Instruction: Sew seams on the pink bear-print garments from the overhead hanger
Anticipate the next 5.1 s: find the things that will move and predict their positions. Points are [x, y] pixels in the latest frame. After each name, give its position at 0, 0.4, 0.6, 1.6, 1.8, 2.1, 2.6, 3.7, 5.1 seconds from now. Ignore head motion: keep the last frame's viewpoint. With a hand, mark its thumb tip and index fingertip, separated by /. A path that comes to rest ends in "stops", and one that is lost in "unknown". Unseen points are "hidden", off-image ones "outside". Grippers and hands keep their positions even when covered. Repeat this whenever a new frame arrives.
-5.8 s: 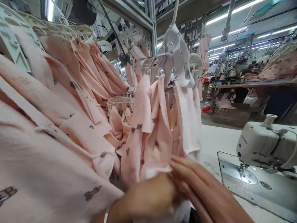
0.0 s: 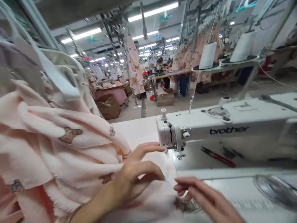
pink bear-print garment: [74, 161] [74, 161] [74, 161] [114, 161] [116, 156] [121, 154] [124, 155] [121, 157] [121, 152]
small white label: [171, 182] [170, 177] [170, 174] [167, 168] [165, 166] [172, 167] [172, 169] [173, 170] [171, 166]
left hand: [153, 167]/[159, 175] [169, 190]/[165, 164] [169, 176]/[165, 177] [162, 164]/[166, 165] [162, 161]/[165, 162] [172, 165]/[169, 169] [170, 167]/[168, 170] [167, 194]/[173, 174] [165, 190]/[172, 171]
right hand: [187, 179]/[172, 180] [175, 172]/[176, 178] [175, 173]/[175, 178] [176, 195]/[174, 195] [174, 182]/[178, 193] [177, 184]/[178, 174] [177, 186]/[176, 172] [177, 185]/[175, 173] [175, 177]/[173, 169]

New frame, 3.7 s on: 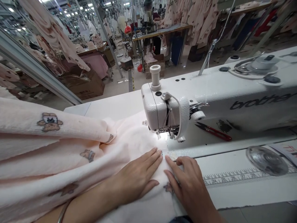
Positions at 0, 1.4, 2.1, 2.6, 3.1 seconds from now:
pink bear-print garment: [84, 161] [86, 154] [84, 151] [86, 150] [87, 146]
small white label: [164, 154] [162, 150] [157, 139] stops
left hand: [158, 182]/[164, 159] [155, 176]/[163, 155] [151, 162]/[157, 144] [151, 159]/[157, 144] [150, 151]/[156, 139]
right hand: [169, 171]/[166, 157] [167, 163]/[164, 153] [161, 152]/[158, 141] [163, 152]/[160, 142] [162, 151]/[160, 142]

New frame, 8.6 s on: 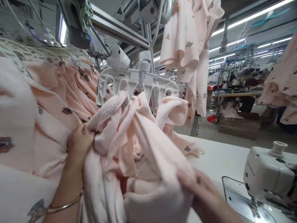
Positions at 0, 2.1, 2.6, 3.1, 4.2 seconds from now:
pink bear-print garment: [142, 161] hidden [167, 167] [158, 158] [155, 157]

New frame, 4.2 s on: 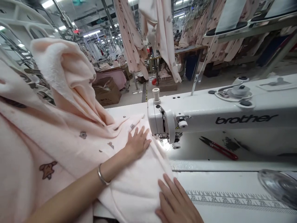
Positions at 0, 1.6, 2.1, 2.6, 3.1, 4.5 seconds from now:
pink bear-print garment: [88, 152] [99, 151] [99, 151] [99, 151] [99, 151] [99, 147]
small white label: hidden hidden hidden hidden [141, 185] [165, 155]
left hand: [149, 140]/[149, 135] [10, 115]/outside unknown

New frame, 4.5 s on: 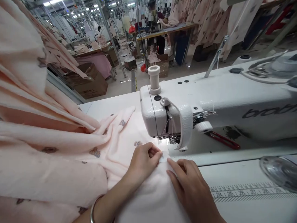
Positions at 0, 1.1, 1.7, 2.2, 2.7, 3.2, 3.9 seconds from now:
pink bear-print garment: [84, 152] [82, 153] [84, 149] [83, 149] [82, 147] [83, 149] [76, 147]
small white label: [164, 155] [165, 157] [160, 146] [159, 145] [159, 144] [158, 144] [157, 142]
left hand: [161, 152]/[160, 156] [157, 179]/[165, 162] [151, 168]/[158, 153] [150, 166]/[158, 152] [149, 165]/[158, 150] [149, 162]/[156, 148] [150, 156]/[155, 142]
right hand: [171, 172]/[168, 159] [172, 172]/[168, 160] [165, 160]/[161, 151] [171, 129]/[171, 135] [173, 161]/[161, 148] [175, 161]/[160, 149] [179, 164]/[161, 149]

